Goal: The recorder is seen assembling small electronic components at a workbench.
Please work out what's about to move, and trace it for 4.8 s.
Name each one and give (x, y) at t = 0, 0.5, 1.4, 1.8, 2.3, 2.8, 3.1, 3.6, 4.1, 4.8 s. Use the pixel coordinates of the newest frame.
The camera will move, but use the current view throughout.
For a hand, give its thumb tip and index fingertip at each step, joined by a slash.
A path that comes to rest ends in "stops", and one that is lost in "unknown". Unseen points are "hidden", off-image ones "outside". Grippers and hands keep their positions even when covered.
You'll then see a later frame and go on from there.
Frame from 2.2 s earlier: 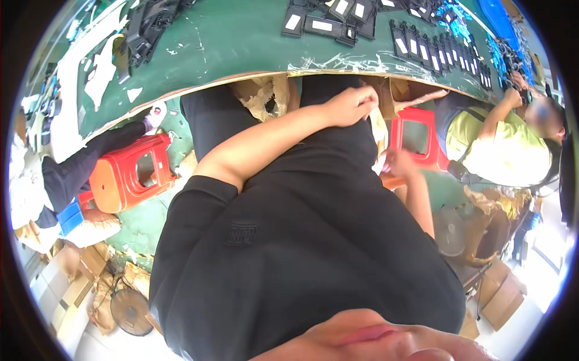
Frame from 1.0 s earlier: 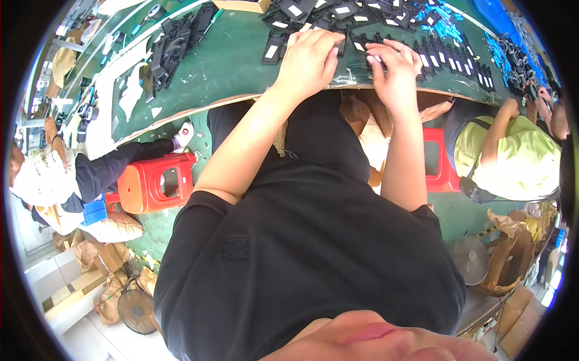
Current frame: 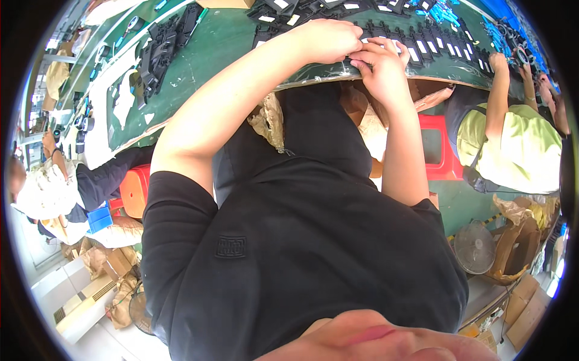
black plastic plate: (359, 51) (350, 42) (345, 71) (256, 79) (202, 66) (200, 57) (200, 57) (200, 57) (200, 57) (194, 69)
left hand: (343, 52)/(346, 49) (311, 80)/(313, 88) (395, 91)/(397, 84) (349, 123)/(354, 111) (204, 131)/(199, 125) (218, 77)/(204, 56) (216, 76)/(200, 57) (213, 79)/(203, 58) (213, 77)/(205, 65) (224, 75)/(217, 65)
right hand: (356, 61)/(354, 55) (364, 57)/(360, 51) (372, 79)/(375, 79) (282, 87)/(283, 84) (221, 89)/(211, 81) (278, 94)/(272, 91) (284, 81)/(279, 71) (269, 82)/(276, 53) (242, 76)/(238, 52) (300, 37)/(290, 29)

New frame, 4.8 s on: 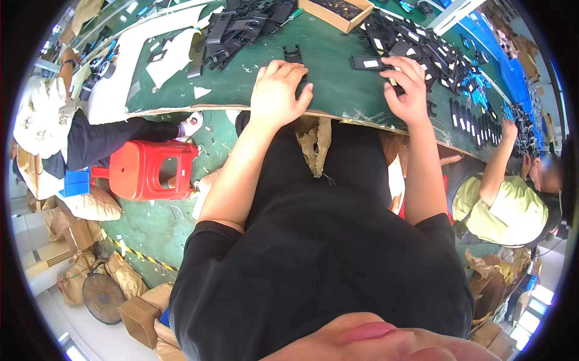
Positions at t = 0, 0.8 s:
black plastic plate: (294, 65) (304, 74)
left hand: (308, 85)/(304, 71) (296, 75)/(301, 66)
right hand: (389, 84)/(386, 75) (320, 82)/(308, 62)

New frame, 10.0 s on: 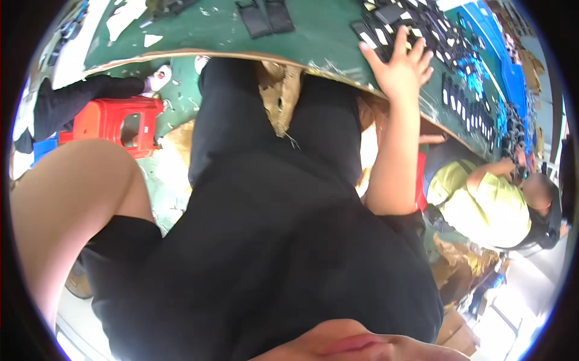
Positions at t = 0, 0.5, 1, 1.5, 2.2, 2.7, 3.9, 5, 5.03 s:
black plastic plate: hidden hidden outside (271, 12) (303, 33) stops
black plastic plate: hidden hidden hidden hidden outside (261, 22) (282, 31) stops
black plastic plate: hidden hidden hidden hidden hidden outside outside (260, 28) (260, 28)
right hand: (362, 49)/(406, 27) (315, 17)/outside (295, 51)/(300, 22) (296, 56)/(310, 29) (301, 52)/(311, 27) (299, 54)/(305, 23) (334, 37)/(335, 26) (366, 44)/(357, 20) (367, 44)/(359, 21)

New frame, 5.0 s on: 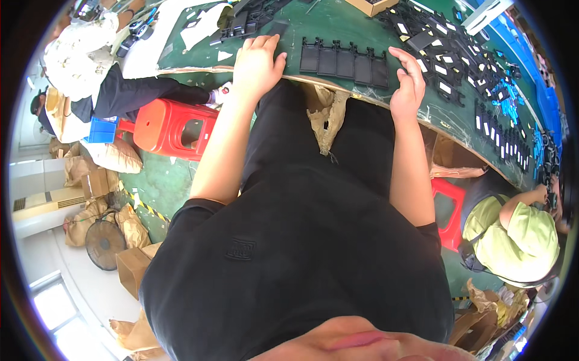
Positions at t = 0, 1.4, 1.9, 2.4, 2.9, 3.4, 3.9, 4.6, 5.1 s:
black plastic plate: (276, 30) (295, 56) stops
black plastic plate: hidden (246, 15) (255, 45) (277, 54) stops
black plastic plate: hidden hidden hidden hidden (255, 28) (251, 53) (262, 52) stops
label sheet with yellow backing: (204, 25) (204, 25) (204, 25) (204, 25) (204, 25) (204, 25) (204, 25) (189, 34) (206, 62)
left hand: (282, 55)/(278, 35) (251, 23)/(248, 18) (254, 47)/(254, 39) (261, 62)/(273, 55) (254, 43)/(248, 34) (235, 53)/(242, 49) (260, 54)/(266, 43) (213, 34)/(207, 33) (212, 59)/(206, 40)
right hand: (400, 74)/(392, 53) (392, 72)/(386, 58) (389, 70)/(385, 60) (389, 70)/(386, 61) (387, 70)/(384, 61) (387, 72)/(385, 63) (386, 73)/(384, 63) (386, 72)/(382, 62) (378, 82)/(374, 68)

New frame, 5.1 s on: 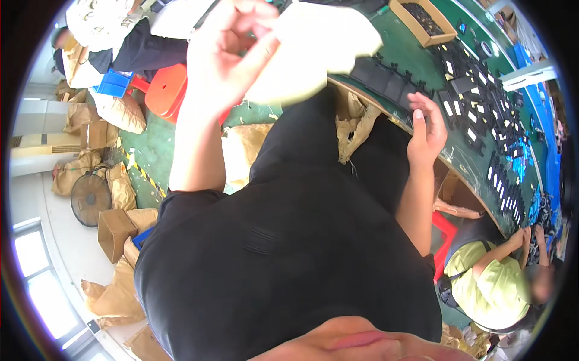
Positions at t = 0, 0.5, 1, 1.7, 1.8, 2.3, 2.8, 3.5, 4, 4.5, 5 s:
label sheet with yellow backing: (309, 50) (400, 156) (388, 168) (364, 159) (357, 150) (362, 154) (360, 147) (354, 148) (352, 142) (337, 139) (333, 146)
small white label: hidden hidden hidden hidden hidden (430, 106) (419, 109) (411, 106) stops
small white label: hidden hidden hidden hidden hidden hidden hidden hidden (417, 102) (408, 102) (399, 99)
left hand: (273, 41)/(273, 18) (377, 164)/(393, 127) (380, 169)/(371, 150) (373, 159)/(376, 139) (373, 157)/(372, 142) (369, 151)/(360, 143) (365, 150)/(359, 135) (361, 151)/(356, 140) (349, 142)/(353, 127) (339, 142)/(348, 116) (352, 150)/(350, 143)
right hand: (416, 110)/(416, 96) (376, 162)/(380, 159) (371, 177)/(370, 172) (381, 151)/(383, 153) (375, 145)/(378, 146) (441, 104)/(442, 101) (425, 104)/(430, 100) (365, 152)/(368, 147) (422, 95)/(424, 91) (412, 94)/(415, 88) (349, 138)/(350, 130)

